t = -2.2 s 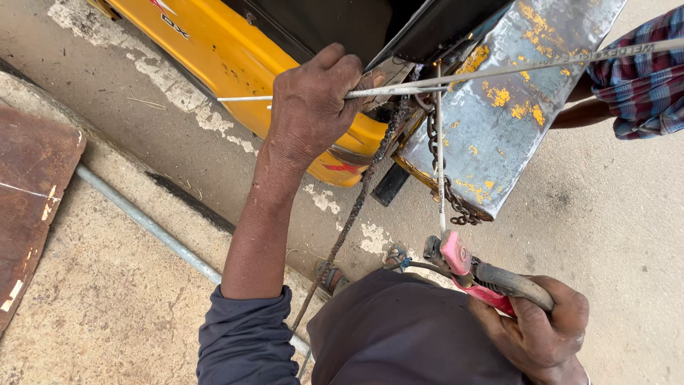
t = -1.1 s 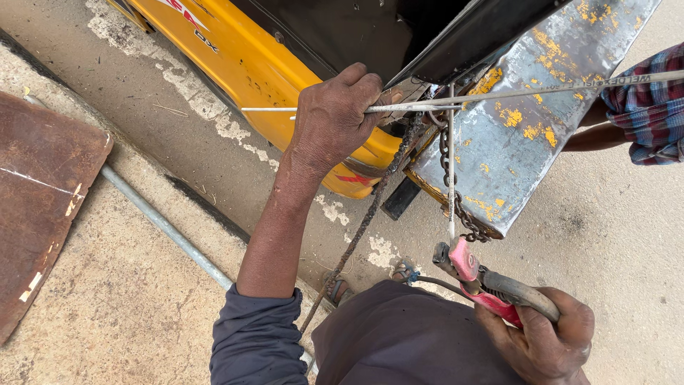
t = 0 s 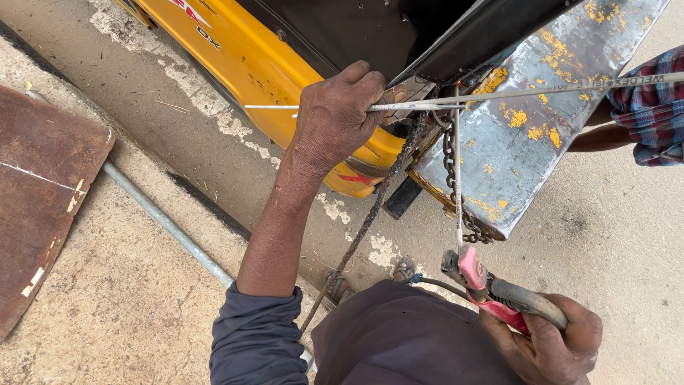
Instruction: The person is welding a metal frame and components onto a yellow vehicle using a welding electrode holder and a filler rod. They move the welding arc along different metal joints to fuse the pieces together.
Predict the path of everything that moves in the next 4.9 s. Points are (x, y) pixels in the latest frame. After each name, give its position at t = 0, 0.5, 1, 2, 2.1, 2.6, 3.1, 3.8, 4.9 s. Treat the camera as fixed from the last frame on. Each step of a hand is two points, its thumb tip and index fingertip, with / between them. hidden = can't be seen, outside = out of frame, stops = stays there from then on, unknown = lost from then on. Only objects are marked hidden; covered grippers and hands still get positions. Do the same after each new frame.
red electrode holder with welding electrode: (486, 294) (491, 295) (489, 293) (486, 289) (490, 301) (485, 280) (488, 279) (491, 280) (493, 281)
bunch of thin grey filler rods: (447, 102) (441, 101) (440, 100) (435, 103) (433, 101) (429, 102) (428, 100) stops
right hand: (489, 311)/(518, 304) (495, 311)/(527, 304) (494, 307)/(524, 303) (487, 307)/(519, 301) (485, 308)/(519, 308) (484, 296)/(515, 292) (489, 294)/(519, 288) (490, 295)/(518, 288) (492, 295)/(523, 291)

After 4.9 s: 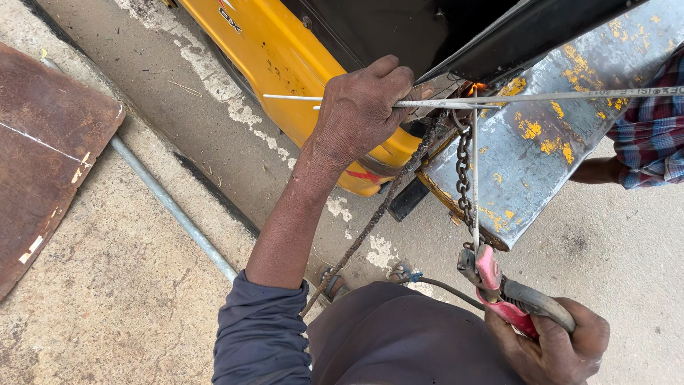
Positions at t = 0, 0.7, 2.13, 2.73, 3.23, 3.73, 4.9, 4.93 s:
red electrode holder with welding electrode: (498, 294) (503, 300) (544, 340) (564, 324) (528, 320) (518, 315) (516, 339) (514, 344)
bunch of thin grey filler rods: (460, 102) (457, 102) hidden hidden (466, 99) (451, 104) stops
right hand: (495, 307)/(528, 307) (497, 308)/(529, 298) (515, 331)/(554, 336) (528, 313)/(565, 312) (513, 327)/(545, 322) (513, 323)/(556, 315) (529, 333)/(534, 323) (531, 332)/(529, 325)

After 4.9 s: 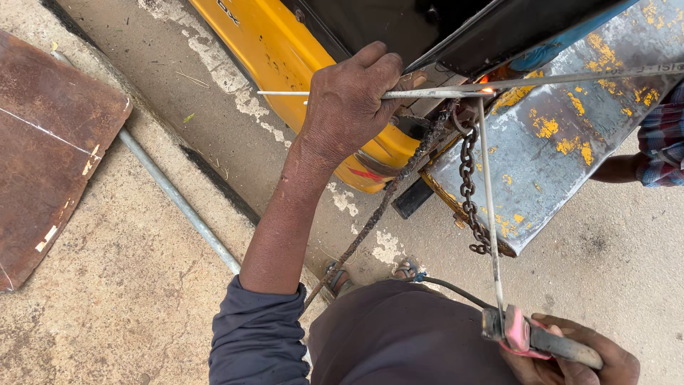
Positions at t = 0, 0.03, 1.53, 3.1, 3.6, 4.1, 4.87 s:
red electrode holder with welding electrode: (522, 338) (520, 343) (514, 317) (638, 354) (625, 302) (605, 288) (630, 238)
bunch of thin grey filler rods: (454, 91) (455, 91) (459, 90) hidden hidden (254, 187) (375, 167)
right hand: (536, 332)/(543, 323) (539, 331)/(538, 324) (522, 322)/(561, 318) (583, 344)/(603, 349) (584, 315)/(634, 290) (570, 302)/(626, 294) (637, 265)/(611, 234)

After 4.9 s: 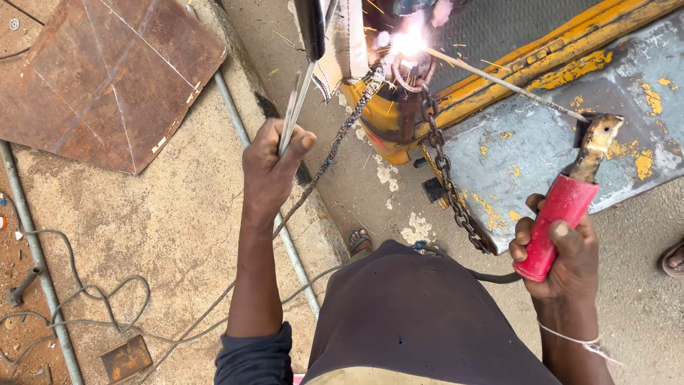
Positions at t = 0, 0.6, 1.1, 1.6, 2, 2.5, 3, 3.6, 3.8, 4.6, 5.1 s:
red electrode holder with welding electrode: (564, 203) (547, 235) (542, 219) (529, 214) (543, 207) (529, 214) (510, 204) (512, 208) (513, 209) (540, 208) (530, 200)
bunch of thin grey filler rods: (301, 94) (344, 134) (345, 124) (353, 135) (349, 145) (453, 228) (511, 264) (514, 267) (514, 268) (519, 277) (516, 268)
left hand: (309, 134)/(301, 146) (319, 205)/(323, 206) (323, 194)/(327, 196) (331, 203)/(334, 206) (338, 215)/(342, 218) (418, 237)/(418, 227) (471, 262)/(474, 244) (474, 262)/(474, 243) (475, 263)/(473, 244) (489, 269)/(491, 243) (482, 265)/(481, 244)
right hand: (556, 226)/(555, 202) (499, 240)/(541, 226) (497, 232)/(536, 218) (488, 232)/(528, 213) (512, 226)/(533, 205) (490, 229)/(522, 222) (472, 223)/(509, 205) (475, 223)/(525, 198) (475, 224)/(518, 204) (491, 226)/(532, 219) (482, 220)/(522, 212)

